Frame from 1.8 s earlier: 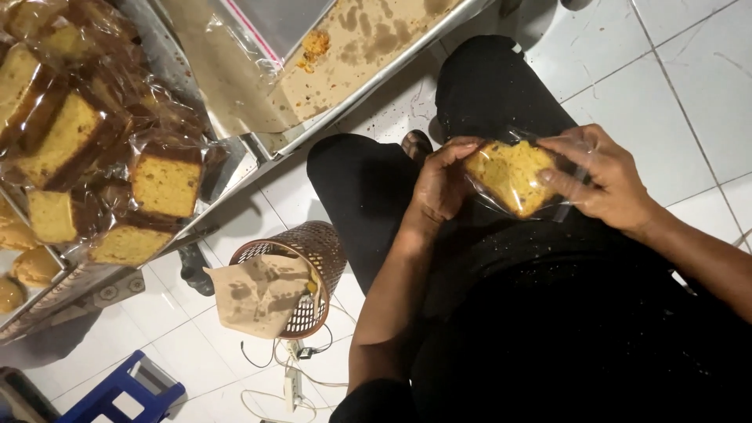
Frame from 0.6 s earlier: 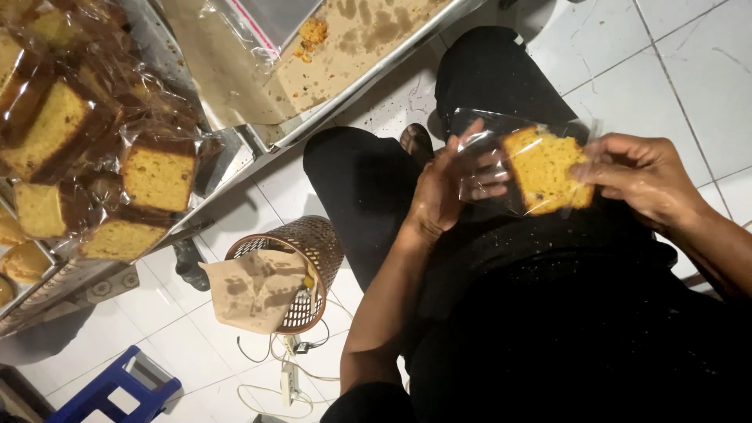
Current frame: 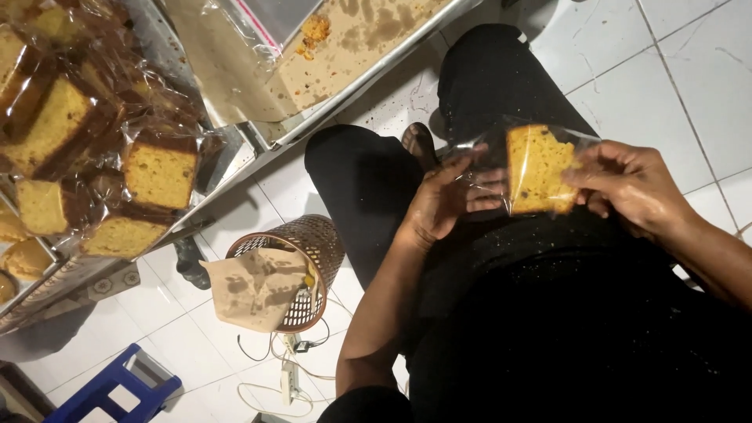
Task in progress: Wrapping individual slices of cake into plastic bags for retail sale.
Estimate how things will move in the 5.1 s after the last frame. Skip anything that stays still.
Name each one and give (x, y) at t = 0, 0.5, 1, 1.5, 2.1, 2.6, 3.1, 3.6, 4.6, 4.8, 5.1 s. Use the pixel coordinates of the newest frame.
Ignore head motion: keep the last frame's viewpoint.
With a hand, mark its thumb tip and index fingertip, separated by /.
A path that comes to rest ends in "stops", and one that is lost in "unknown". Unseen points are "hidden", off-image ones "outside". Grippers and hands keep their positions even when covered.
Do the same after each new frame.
yellow cake slice: (541, 169) (529, 156) (493, 143) (437, 164) (369, 170) (348, 172) (338, 153) (375, 167) (419, 185) stops
clear plastic bag: (523, 165) (514, 154) (485, 135) (418, 155) (365, 164) (347, 161) (330, 146) (361, 160) (398, 182) (399, 183) (406, 184)
small broken cake piece: hidden hidden outside outside outside outside (497, 87) (511, 161) (465, 116) (450, 129) (430, 135)
left hand: (461, 161)/(486, 147) (449, 174)/(482, 149) (427, 178)/(461, 117) (322, 178)/(413, 112) (279, 207)/(342, 98) (288, 198)/(325, 112) (293, 185)/(318, 120) (322, 197)/(346, 133) (378, 225)/(393, 165) (372, 223)/(397, 162) (378, 216)/(394, 152)
right hand: (573, 177)/(572, 172) (562, 179)/(560, 171) (541, 185)/(546, 178) (487, 207)/(473, 169) outside outside (558, 73)/(525, 38) (536, 183)/(574, 109) (512, 124)/(548, 67) (500, 151)/(523, 87) (486, 161)/(503, 103)

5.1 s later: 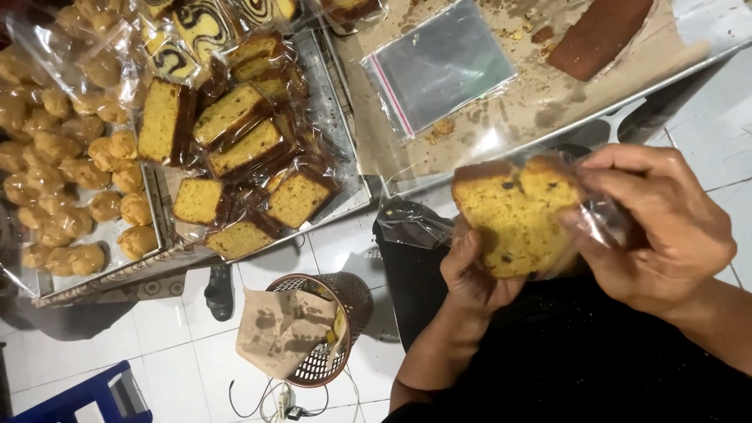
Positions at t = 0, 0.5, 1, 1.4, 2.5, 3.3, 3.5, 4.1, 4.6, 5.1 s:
yellow cake slice: (512, 222) (514, 233) (515, 235) (511, 246) (533, 281) (534, 238) (535, 236) (532, 231) (517, 224) (520, 234)
clear plastic bag: (505, 219) (511, 226) (527, 231) (520, 240) (514, 274) (525, 222) (528, 223) (539, 219) (523, 219) (528, 229)
small broken cake piece: (551, 182) (541, 194) (550, 194) (540, 199) (609, 273) (567, 197) (572, 195) (575, 179) (560, 167) (575, 178)
left hand: (475, 239)/(498, 198) (473, 239)/(504, 210) (463, 221)/(522, 198) (455, 220)/(543, 208) (509, 306)/(518, 213) (473, 235)/(504, 200) (492, 252)/(502, 213) (483, 214)/(535, 184) (471, 207)/(533, 191) (475, 219)/(542, 190)
right hand: (568, 212)/(586, 179) (580, 234)/(575, 191) (601, 251)/(582, 199) (626, 262)/(621, 233) (632, 281)/(633, 237) (622, 213)/(623, 184) (604, 223)/(645, 139) (620, 218)/(589, 186) (596, 194)/(570, 170) (611, 219)/(581, 184)

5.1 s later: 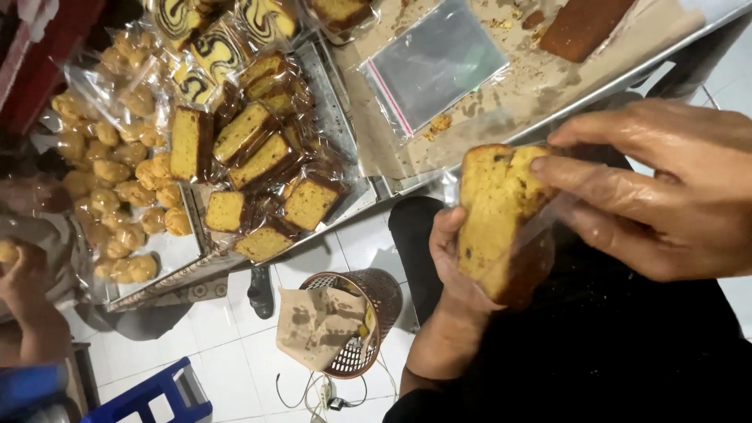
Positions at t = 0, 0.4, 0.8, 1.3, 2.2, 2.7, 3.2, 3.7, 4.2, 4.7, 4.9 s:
yellow cake slice: (503, 223) (512, 247) (515, 254) (504, 252) (511, 215) (522, 222) (529, 219) (536, 222) (533, 225) (538, 229) (545, 234)
clear plastic bag: (508, 219) (505, 233) (504, 239) (496, 243) (511, 205) (518, 206) (520, 203) (524, 206) (518, 211) (530, 211) (529, 214)
small broken cake piece: (535, 168) (566, 220) (580, 229) (564, 237) (590, 204) (592, 181) (599, 190) (609, 197) (579, 187) (583, 193) (590, 199)
left hand: (460, 211)/(522, 179) (495, 286)/(507, 224) (506, 298)/(515, 217) (500, 299)/(519, 211) (467, 216)/(517, 174) (481, 239)/(516, 186) (515, 243)/(499, 216) (489, 227)/(513, 182) (484, 223)/(538, 178) (490, 240)/(523, 170) (501, 243)/(542, 173)
right hand: (587, 205)/(551, 173) (613, 259)/(615, 193) (615, 248)/(610, 187) (605, 253)/(577, 227) (614, 219)/(605, 174) (648, 216)/(594, 158) (635, 198)/(609, 166) (629, 220)/(654, 172) (606, 227)/(622, 181) (613, 222)/(613, 193) (612, 214)/(638, 177)

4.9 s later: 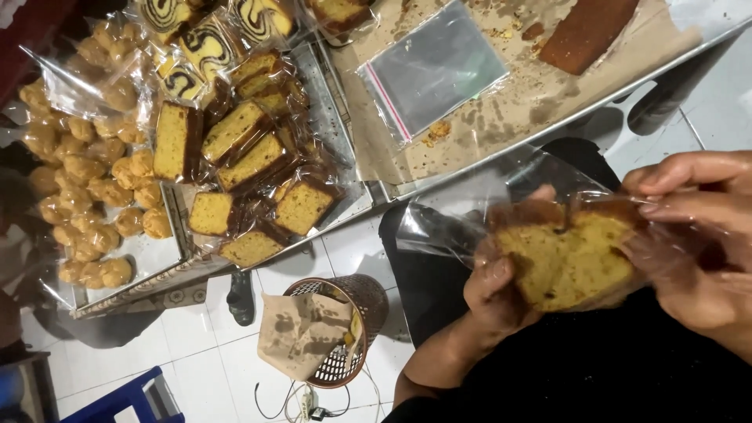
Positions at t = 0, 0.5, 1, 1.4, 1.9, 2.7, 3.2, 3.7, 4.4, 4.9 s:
yellow cake slice: (557, 257) (549, 250) (552, 255) (547, 267) (560, 271) (599, 228) (611, 224) (637, 210) (622, 237) (629, 230)
clear plastic bag: (541, 237) (540, 233) (555, 239) (554, 255) (564, 258) (625, 225) (614, 217) (627, 205) (642, 225) (649, 213)
small broken cake piece: (603, 223) (583, 212) (590, 212) (571, 218) (576, 220) (631, 180) (643, 173) (675, 154) (652, 179) (671, 172)
left hand: (513, 267)/(551, 195) (490, 234)/(538, 212) (508, 233)/(547, 207) (493, 221)/(572, 214) (503, 218)/(588, 204) (587, 244)/(588, 198) (568, 253)/(590, 205) (624, 250)/(629, 187) (561, 212)/(636, 180) (552, 207)/(606, 171)
right hand: (626, 239)/(652, 203) (630, 248)/(630, 208) (611, 283)/(606, 224) (638, 317)/(626, 240) (671, 310)/(673, 241) outside (681, 254)/(690, 170) (703, 216)/(701, 151) (744, 280)/(724, 185) (691, 271)/(709, 218)

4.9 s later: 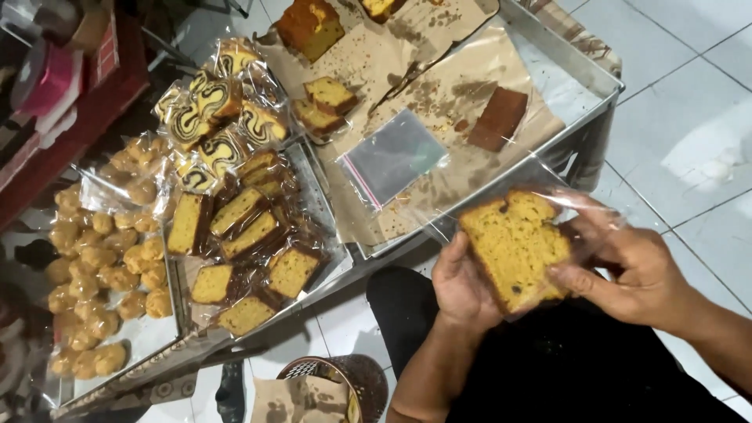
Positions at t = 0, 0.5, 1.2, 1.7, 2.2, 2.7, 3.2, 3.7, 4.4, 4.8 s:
yellow cake slice: (517, 251) (490, 233) (430, 162) (421, 158) (412, 155) (411, 155) (406, 155) (403, 161) (395, 165) (405, 173)
clear plastic bag: (526, 237) (491, 219) (431, 161) (422, 159) (413, 157) (412, 159) (408, 160) (406, 167) (398, 170) (408, 176)
small broken cake piece: (531, 207) (499, 188) (432, 137) (426, 140) (421, 138) (422, 139) (418, 141) (415, 146) (410, 151) (415, 152)
left hand: (463, 240)/(497, 213) (443, 228)/(467, 205) (393, 156)/(409, 147) (389, 166)/(406, 151) (411, 177)/(383, 163) (408, 178)/(400, 166) (404, 173)/(408, 172) (400, 180)/(401, 180) (409, 187)/(411, 185) (374, 173)/(364, 169)
right hand: (563, 277)/(560, 235) (526, 246)/(535, 180) (442, 162)/(443, 132) (428, 174)/(432, 145) (426, 175)/(435, 159) (429, 178)/(425, 159) (412, 183)/(425, 176) (425, 185)/(429, 170) (414, 179)/(411, 180) (411, 170)/(430, 188)

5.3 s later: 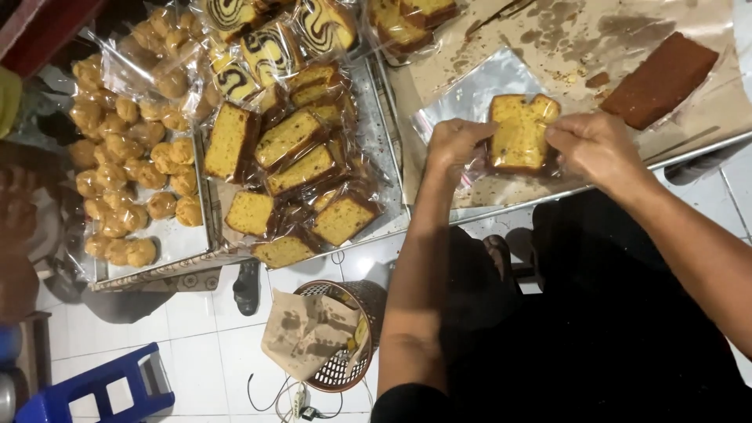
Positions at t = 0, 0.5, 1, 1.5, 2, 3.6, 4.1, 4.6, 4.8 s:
yellow cake slice: (521, 135) (549, 153) (562, 183) (571, 225) (595, 282) (614, 272) (618, 276) (623, 287) (646, 282)
clear plastic bag: (521, 140) (562, 150) (591, 167) (630, 193) (634, 274) (662, 259) (655, 265) (664, 272) (685, 269)
small broken cake piece: (544, 109) (552, 96) (564, 121) (584, 157) (611, 214) (620, 196) (623, 196) (622, 223) (645, 227)
left hand: (493, 129)/(487, 133) (505, 166)/(514, 147) (512, 183)/(539, 162) (512, 204)/(566, 161) (530, 249)/(556, 239) (523, 223)/(628, 162) (517, 215)/(627, 162) (552, 276)/(637, 171) (575, 272)/(654, 178)
right hand: (554, 138)/(546, 141) (613, 138)/(593, 129) (673, 208)/(659, 193) outside/(693, 228) (742, 201)/(689, 178) unknown

